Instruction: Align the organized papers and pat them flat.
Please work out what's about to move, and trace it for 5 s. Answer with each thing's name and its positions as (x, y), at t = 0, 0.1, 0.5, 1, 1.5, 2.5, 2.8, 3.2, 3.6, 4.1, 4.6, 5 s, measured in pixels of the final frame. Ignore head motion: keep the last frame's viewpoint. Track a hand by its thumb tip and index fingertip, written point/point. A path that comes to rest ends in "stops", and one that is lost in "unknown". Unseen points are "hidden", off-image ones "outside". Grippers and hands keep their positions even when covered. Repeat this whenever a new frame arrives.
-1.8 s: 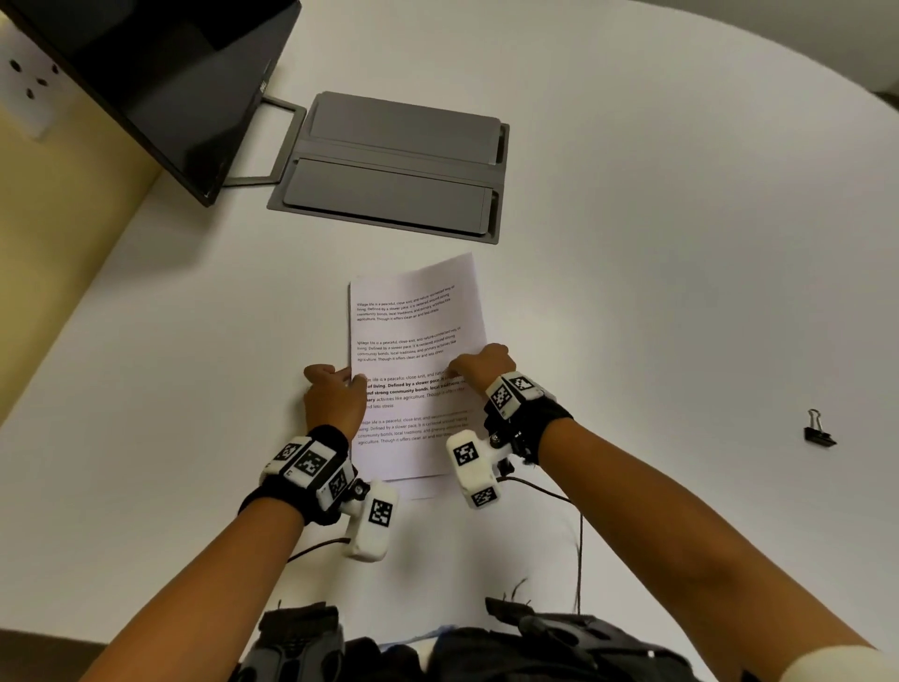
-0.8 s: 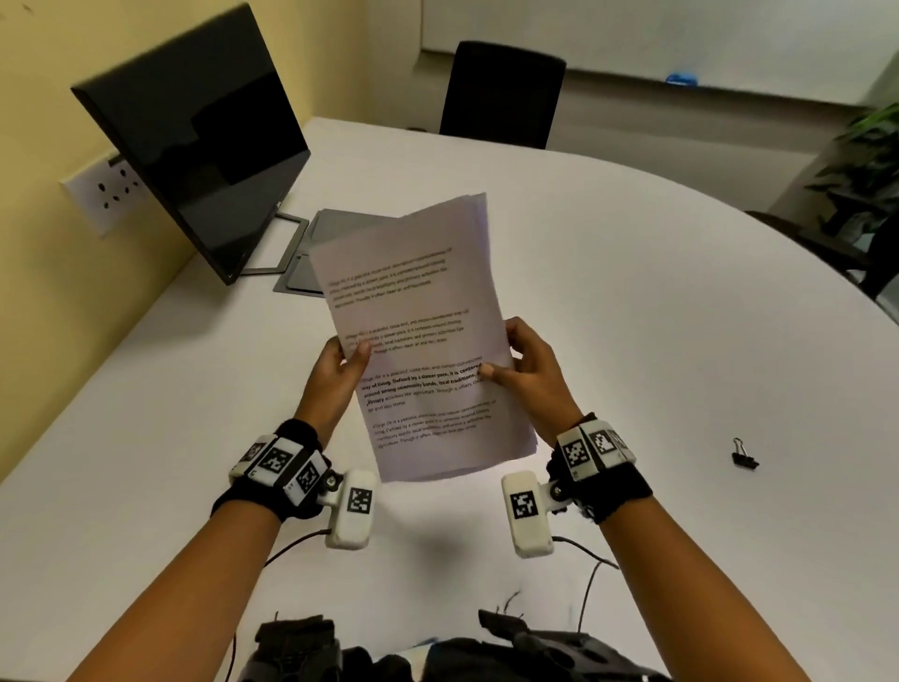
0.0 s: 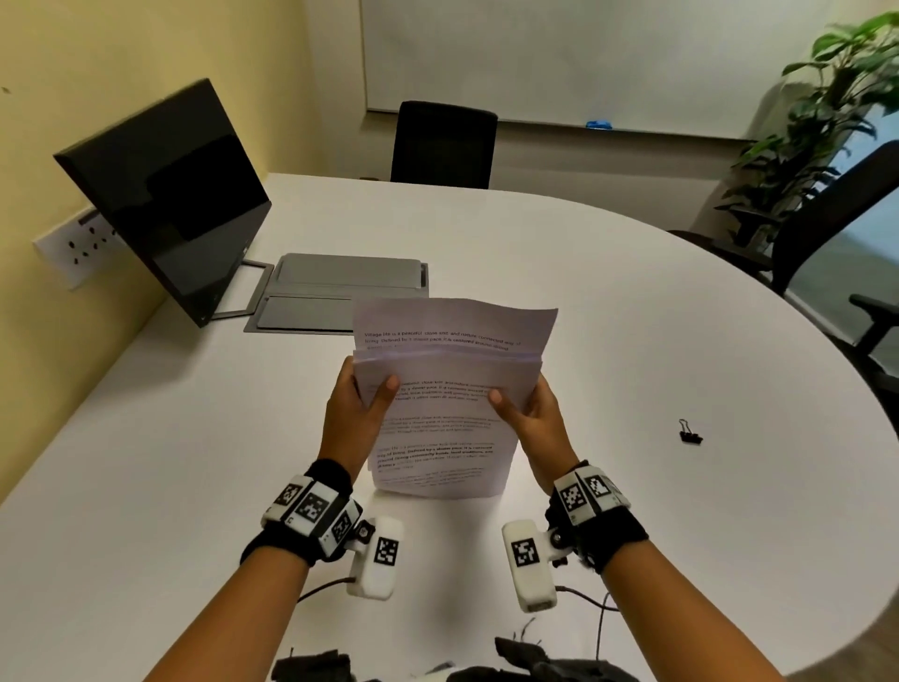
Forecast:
stack of printed papers: (447, 406) (447, 409) (441, 409) (439, 430) (440, 421) (439, 423) (438, 424) (442, 390) (440, 385) (435, 385) (427, 379) (428, 386)
left hand: (400, 375)/(384, 358) (400, 379)/(385, 363) (392, 377)/(376, 364) (385, 392)/(382, 378) (379, 374)/(383, 361) (382, 410)/(385, 398) (380, 419)/(381, 406) (346, 349)/(313, 307) (348, 347)/(354, 333) (342, 372)/(341, 358) (345, 378)/(343, 369) (349, 384)/(348, 376)
right hand: (490, 392)/(502, 363) (492, 395)/(503, 367) (495, 392)/(503, 370) (494, 407)/(501, 385) (505, 396)/(507, 374) (501, 430)/(497, 415) (505, 430)/(503, 422) (520, 368)/(507, 361) (494, 353)/(511, 318) (530, 394)/(525, 374) (513, 387)/(507, 370) (508, 397)/(503, 380)

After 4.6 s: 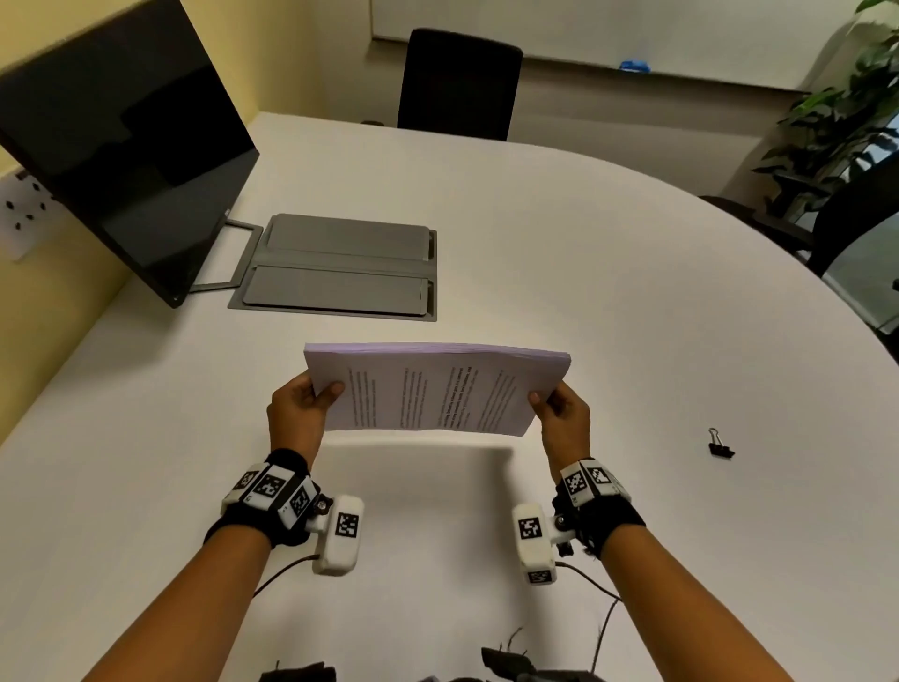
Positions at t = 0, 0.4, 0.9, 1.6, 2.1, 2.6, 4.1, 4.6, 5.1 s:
stack of printed papers: (434, 389) (434, 394) (436, 395) (423, 365) (434, 332) (439, 357) (419, 349) (416, 345) (427, 367)
left hand: (338, 385)/(336, 373) (343, 389)/(342, 379) (341, 391)/(342, 381) (391, 345)/(389, 323) (358, 321)/(363, 330) (379, 341)/(376, 335) (365, 310)/(319, 259) (324, 315)/(333, 314) (327, 364)/(332, 354)
right hand: (533, 401)/(528, 383) (525, 408)/(521, 391) (527, 411)/(523, 396) (528, 351)/(514, 346) (527, 329)/(572, 280) (508, 366)/(497, 365) (496, 356)/(477, 353) (522, 349)/(536, 325) (527, 375)/(518, 358)

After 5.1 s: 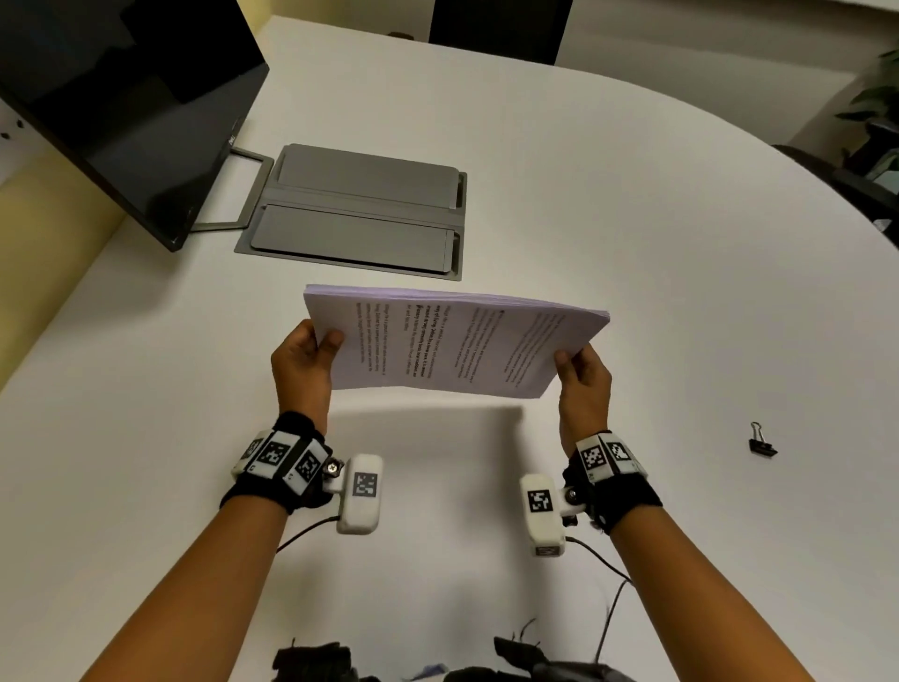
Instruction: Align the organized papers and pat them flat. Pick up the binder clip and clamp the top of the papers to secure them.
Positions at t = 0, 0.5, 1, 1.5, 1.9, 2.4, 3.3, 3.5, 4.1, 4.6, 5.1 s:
stack of printed papers: (449, 343) (450, 357) (451, 364) (447, 368) (443, 349) (451, 336) (441, 437) stops
left hand: (337, 332)/(342, 322) (352, 358)/(350, 339) (356, 372)/(349, 350) (345, 364)/(292, 322) (394, 324)/(402, 315) (375, 326)/(383, 327) (375, 414)/(375, 413) (369, 421)/(370, 405) (368, 430)/(369, 409) (371, 428)/(373, 400) (396, 412)/(378, 378)
right hand: (562, 358)/(554, 340) (552, 372)/(548, 358) (553, 378)/(549, 362) (556, 375)/(546, 367) (560, 313)/(545, 305) (534, 346)/(585, 303) (497, 425)/(502, 420) (500, 434)/(516, 408) (506, 440)/(512, 402) (505, 441)/(510, 403) (642, 428)/(661, 402)

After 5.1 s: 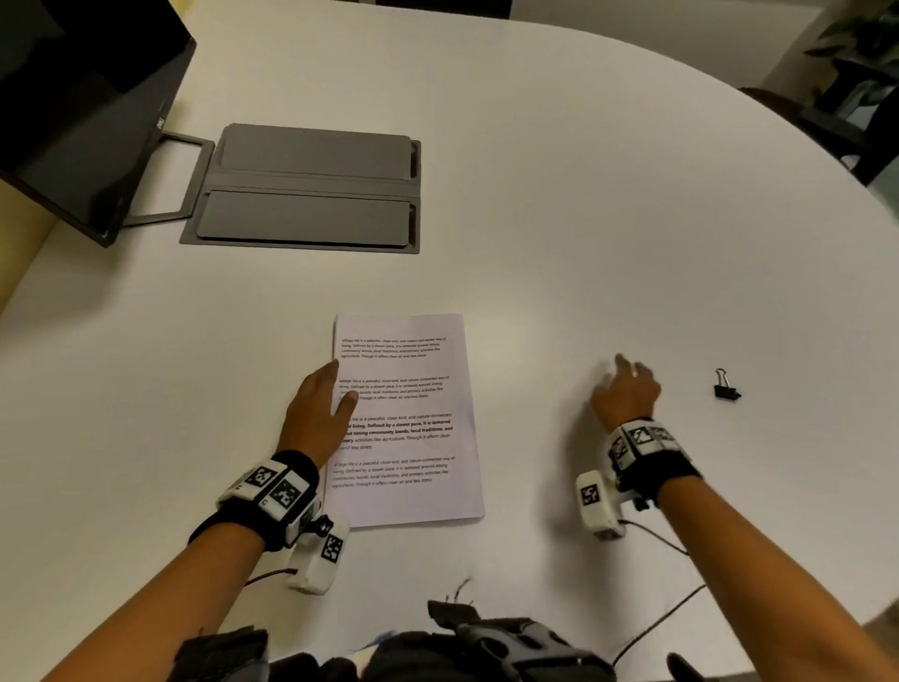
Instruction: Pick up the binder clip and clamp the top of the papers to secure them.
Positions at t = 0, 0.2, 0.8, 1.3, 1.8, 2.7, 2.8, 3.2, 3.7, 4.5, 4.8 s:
black binder clip: (726, 391) (726, 391) (699, 380) (583, 369) (451, 371) (418, 367) (420, 349) (397, 336) (380, 333) (393, 395) (518, 399)
left hand: (353, 391)/(334, 359) (377, 404)/(361, 367) (377, 399)/(382, 385) (386, 371)/(399, 376) (409, 351)/(415, 348) (381, 329)/(394, 334) (385, 323)/(398, 329) (374, 313)/(386, 313) (358, 305)/(365, 310) (401, 370)/(397, 336) (351, 389)/(349, 376)
right hand: (605, 383)/(623, 357) (673, 389)/(710, 358) (701, 406)/(703, 393) (584, 389)/(588, 359) (455, 384)/(455, 358) (434, 369)/(465, 369) (434, 359)/(472, 348) (399, 352)/(430, 303) (456, 310)/(440, 311) (419, 357)/(416, 353) (523, 365)/(525, 367)

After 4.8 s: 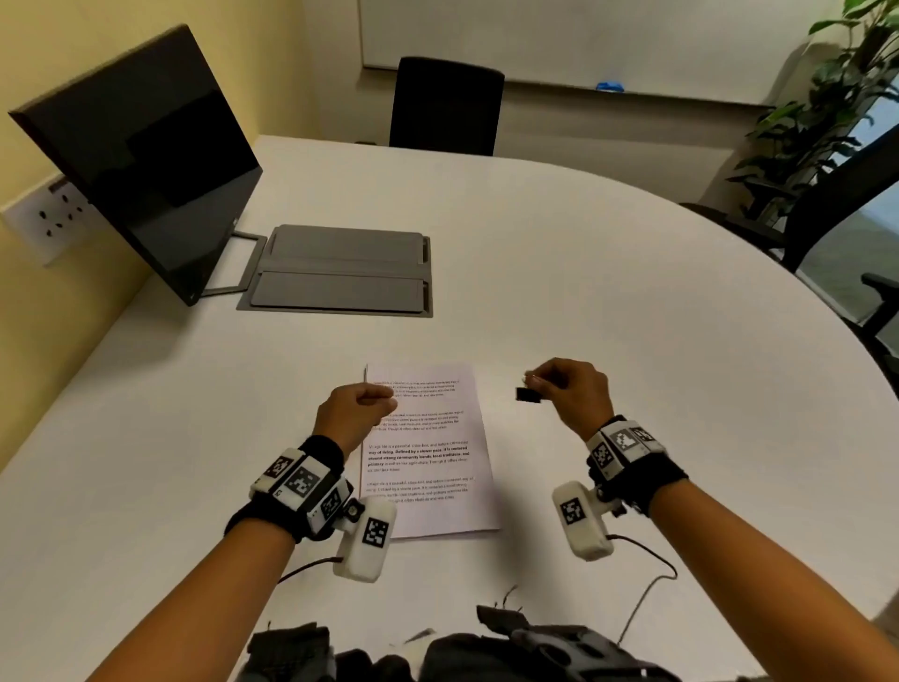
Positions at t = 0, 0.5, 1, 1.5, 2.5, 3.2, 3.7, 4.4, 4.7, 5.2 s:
stack of printed papers: (426, 446) (426, 446) (426, 446) (426, 446) (420, 399) (433, 362) stops
black binder clip: (528, 394) (556, 434) stops
left hand: (395, 398)/(392, 392) (376, 460)/(351, 426) (377, 468)/(358, 421) (380, 465)/(360, 419) (357, 396)/(367, 391) (367, 347)/(377, 343) (366, 358)/(376, 347) (368, 335)/(372, 338) (360, 307)/(364, 296) (359, 307)/(359, 295)
right hand: (528, 379)/(530, 382) (560, 429)/(558, 431) (571, 423)/(564, 412) (491, 434)/(495, 443) (470, 384)/(470, 379) (486, 362)/(492, 338) (487, 371)/(493, 346) (487, 381)/(495, 352) (487, 381)/(494, 353) (563, 425)/(559, 411)

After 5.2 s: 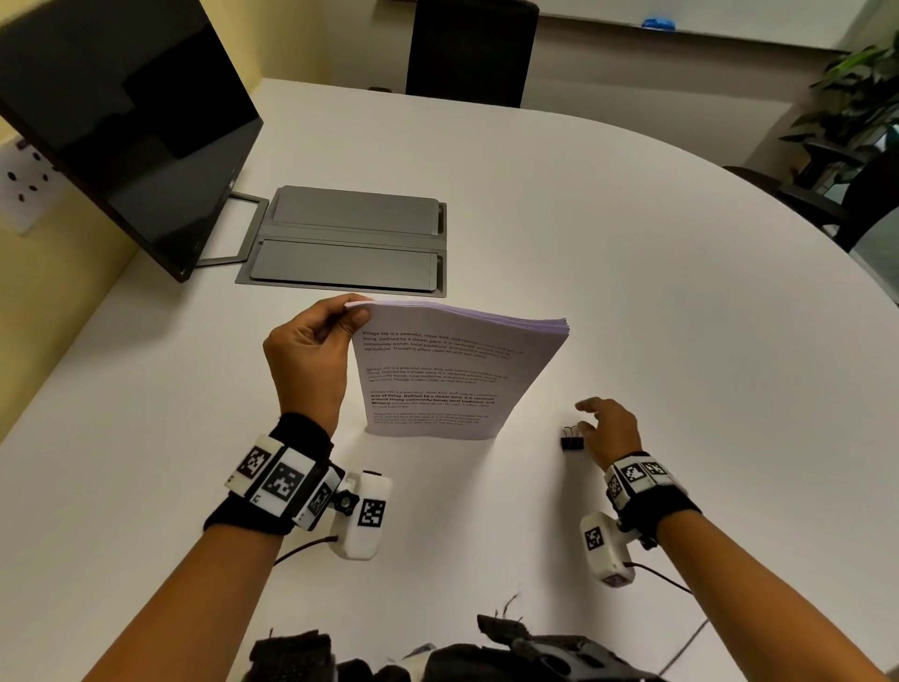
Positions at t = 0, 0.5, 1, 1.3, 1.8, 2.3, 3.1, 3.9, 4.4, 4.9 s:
stack of printed papers: (445, 370) (445, 370) (443, 373) (442, 375) (441, 379) (442, 379) (442, 378) (427, 381) stops
black binder clip: (572, 442) (564, 450) (564, 416) (587, 401) (566, 401) (562, 395) (582, 296) (359, 305) (370, 316) (381, 313)
right hand: (584, 428)/(579, 412) (581, 444)/(573, 440) (568, 426)/(578, 409) (580, 410)/(585, 394) (565, 412)/(575, 390) (568, 403)/(574, 381) (604, 299)/(612, 269) (409, 296)/(382, 274) (426, 304)/(391, 289) (417, 323)/(386, 284)

